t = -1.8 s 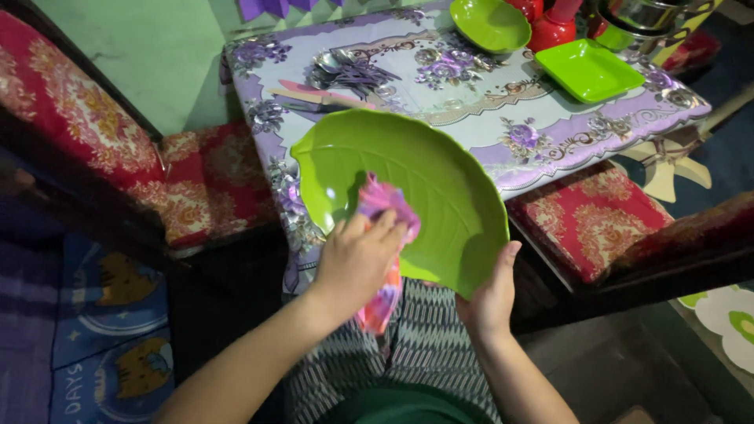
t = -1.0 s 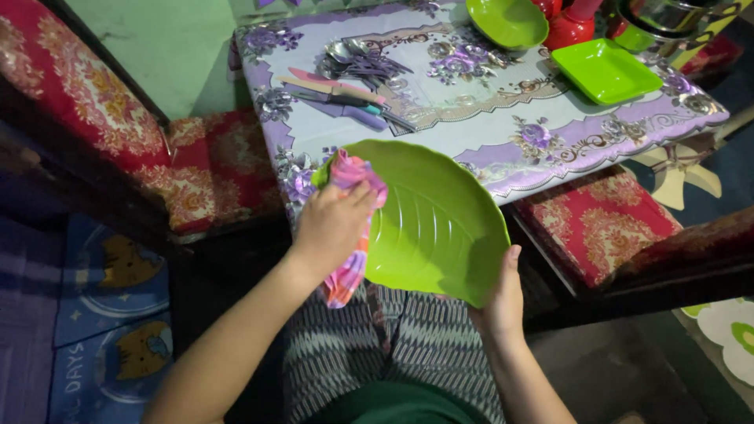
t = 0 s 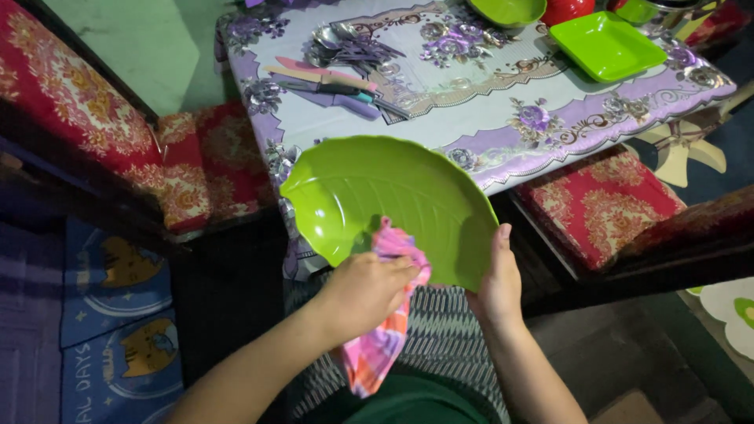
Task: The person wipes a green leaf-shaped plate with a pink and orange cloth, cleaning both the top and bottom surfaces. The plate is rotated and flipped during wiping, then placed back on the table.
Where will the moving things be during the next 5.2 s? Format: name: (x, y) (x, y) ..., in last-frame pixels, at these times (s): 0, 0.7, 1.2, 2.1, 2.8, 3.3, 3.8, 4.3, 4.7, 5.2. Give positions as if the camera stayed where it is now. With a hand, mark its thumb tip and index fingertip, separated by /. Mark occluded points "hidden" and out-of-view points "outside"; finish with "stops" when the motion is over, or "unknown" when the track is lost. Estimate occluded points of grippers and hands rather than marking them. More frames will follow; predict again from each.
green leaf-shaped plate: (392, 212) (377, 226) (410, 215) (403, 234) (408, 225) (421, 221) (419, 227) (411, 224) (406, 225) (406, 227)
pink and orange checked cloth: (386, 300) (410, 277) (382, 287) (352, 234) (345, 263) (335, 266) (324, 251) (353, 300) (339, 255) (350, 294)
left hand: (406, 290)/(419, 274) (419, 258)/(435, 242) (398, 278)/(408, 264) (378, 224)/(373, 183) (357, 255)/(358, 259) (345, 254)/(368, 242) (339, 239)/(354, 226) (369, 291)/(396, 280) (350, 255)/(373, 242) (368, 290)/(382, 281)
right hand: (506, 216)/(471, 222) (498, 263)/(446, 268) (526, 249)/(478, 246) (519, 274)/(467, 285) (527, 255)/(487, 254) (540, 254)/(497, 239) (540, 258)/(503, 256) (536, 251)/(487, 247) (530, 249)/(494, 252) (531, 234)/(482, 258)

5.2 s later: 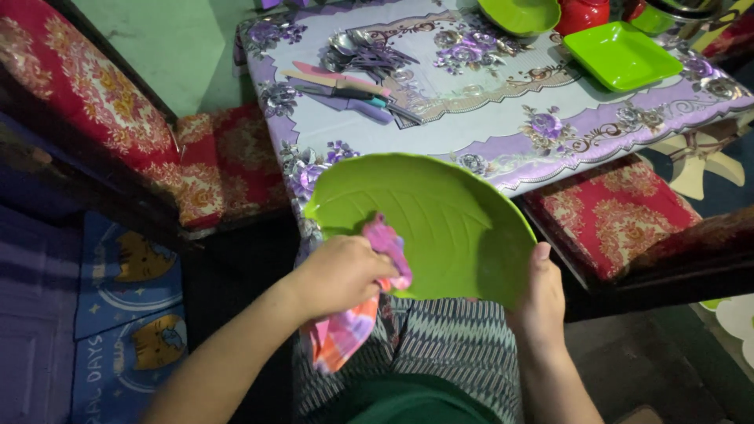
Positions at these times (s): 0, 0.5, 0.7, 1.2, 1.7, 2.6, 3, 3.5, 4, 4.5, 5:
green leaf-shaped plate: (422, 227) (414, 231) (419, 229) (418, 222) (413, 230) (407, 230) (411, 222) (393, 227) (394, 226) (382, 208) (387, 181)
pink and orange checked cloth: (363, 292) (362, 243) (365, 239) (382, 306) (379, 246) (390, 239) (405, 297) (403, 264) (433, 315) (443, 278) (456, 259)
left hand: (381, 289)/(395, 281) (370, 239)/(384, 227) (373, 233)/(385, 217) (401, 299)/(416, 288) (392, 230)/(407, 218) (403, 233)/(419, 209) (420, 300)/(441, 285) (415, 254)/(430, 235) (449, 307)/(467, 294) (455, 287)/(473, 264) (472, 286)/(482, 278)
right hand: (549, 238)/(498, 261) (537, 247)/(491, 273) (548, 242)/(489, 260) (546, 249)/(496, 265) (530, 252)/(476, 269) (527, 241)/(466, 264) (532, 235)/(486, 258) (514, 248)/(463, 262) (518, 223)/(475, 235) (508, 215)/(460, 214) (508, 225)/(463, 220)

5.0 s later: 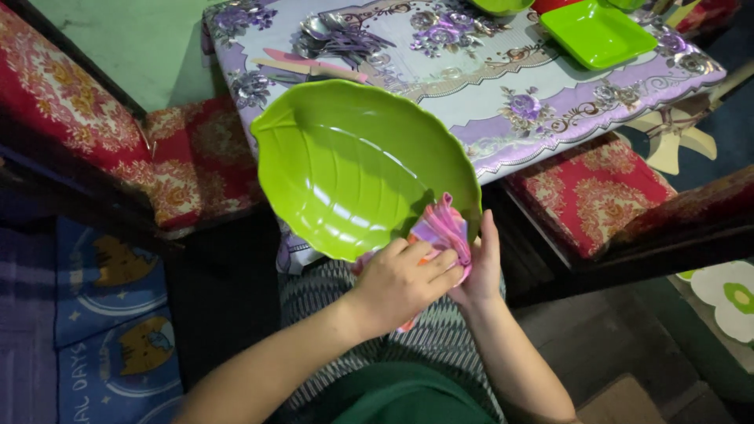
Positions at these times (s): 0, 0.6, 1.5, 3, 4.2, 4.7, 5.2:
green leaf-shaped plate: (365, 172) (410, 162) (371, 211) (397, 289) (392, 296) (382, 285) (394, 290)
pink and orange checked cloth: (436, 247) (396, 275) (394, 247) (395, 230) (415, 245) (423, 250) (402, 231)
left hand: (453, 274)/(463, 265) (410, 282)/(415, 260) (318, 245)/(320, 221) (365, 278)/(372, 244) (362, 292)/(373, 254) (342, 292)/(353, 245) (356, 299)/(367, 248)
right hand: (488, 211)/(443, 208) (503, 218)/(452, 198) (465, 215)/(436, 217) (393, 207)/(391, 182) (413, 222)/(419, 192) (411, 226)/(419, 194) (396, 216)/(402, 186)

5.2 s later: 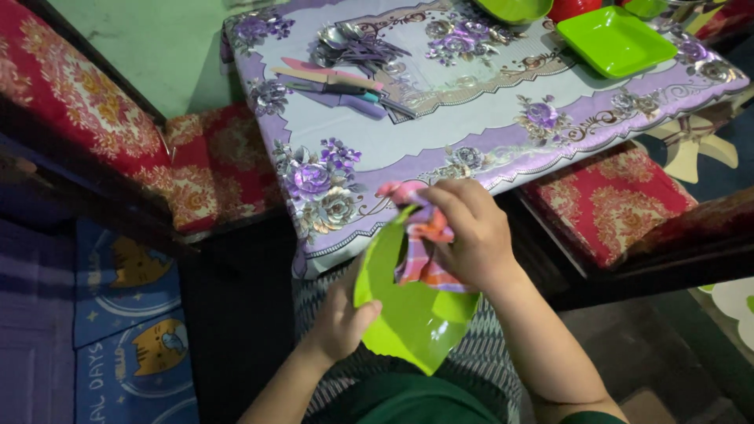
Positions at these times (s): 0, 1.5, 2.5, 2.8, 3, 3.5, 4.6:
green leaf-shaped plate: (415, 294) (410, 267) (375, 238) (410, 267) (420, 273) (417, 260) (416, 274)
pink and orange checked cloth: (424, 236) (414, 217) (418, 229) (419, 215) (411, 213) (438, 217) (410, 223)
left hand: (377, 303)/(387, 252) (370, 274)/(373, 254) (342, 265)/(339, 242) (377, 275)/(381, 257) (372, 278)/(381, 254) (378, 290)/(378, 243) (373, 281)/(379, 251)
right hand: (417, 221)/(424, 191) (395, 194)/(387, 151) (416, 197)/(423, 158) (399, 210)/(430, 188) (392, 228)/(394, 183) (454, 200)/(481, 173) (398, 237)/(394, 209)

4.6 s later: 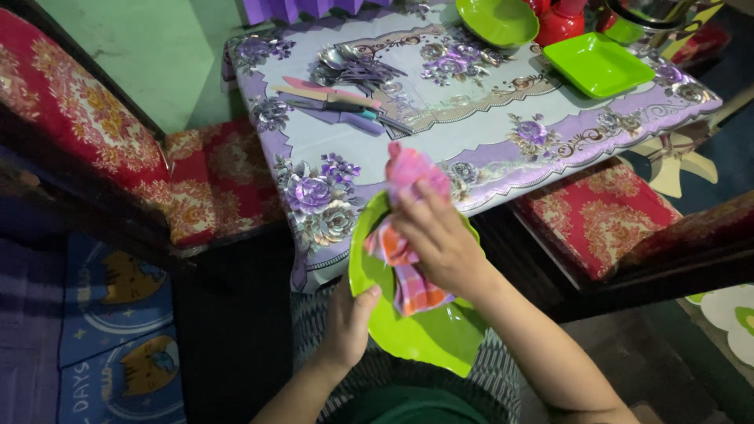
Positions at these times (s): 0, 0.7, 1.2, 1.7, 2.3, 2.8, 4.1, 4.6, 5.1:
green leaf-shaped plate: (417, 283) (397, 252) (427, 268) (422, 260) (404, 249) (386, 245) (343, 248) (331, 249) (348, 250)
pink and orange checked cloth: (410, 233) (404, 291) (415, 246) (418, 246) (413, 253) (408, 289) (437, 267) (435, 295) (432, 277)
left hand: (375, 290)/(381, 260) (356, 283)/(358, 263) (385, 291)/(385, 264) (382, 286)/(380, 254) (366, 289)/(358, 258) (356, 293)/(348, 260) (315, 312)/(302, 270) (302, 316)/(286, 279) (315, 310)/(304, 271)
right hand: (398, 247)/(395, 220) (387, 302)/(382, 271) (419, 229)/(422, 203) (392, 236)/(423, 194) (407, 230)/(414, 203) (394, 271)/(394, 223) (424, 277)/(436, 230) (429, 301)/(428, 253) (422, 293)/(428, 240)

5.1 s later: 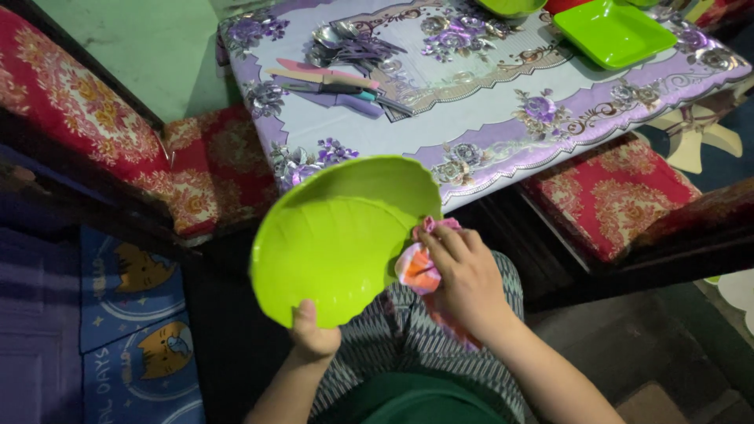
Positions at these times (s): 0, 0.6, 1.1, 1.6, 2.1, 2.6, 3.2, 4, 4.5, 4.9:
green leaf-shaped plate: (344, 240) (360, 244) (362, 246) (373, 249) (358, 239) (370, 246) (394, 254) (391, 249) (401, 260) (378, 244)
pink and orange checked cloth: (429, 269) (425, 269) (440, 260) (437, 259) (429, 295) (443, 238) (440, 236) (432, 245) (434, 235) (422, 242)
left hand: (310, 302)/(299, 261) (321, 300)/(305, 258) (325, 297)/(317, 259) (334, 296)/(323, 254) (322, 300)/(301, 258) (325, 294)/(316, 254) (350, 294)/(345, 262) (354, 297)/(345, 258) (367, 306)/(361, 264) (348, 293)/(341, 251)
right hand: (419, 284)/(424, 230) (427, 271)/(423, 230) (443, 251)/(440, 218) (441, 259)/(435, 220) (427, 279)/(409, 253) (438, 242)/(440, 221) (440, 226)/(440, 209) (450, 249)/(436, 222) (425, 233)/(437, 212) (419, 250)/(422, 220)

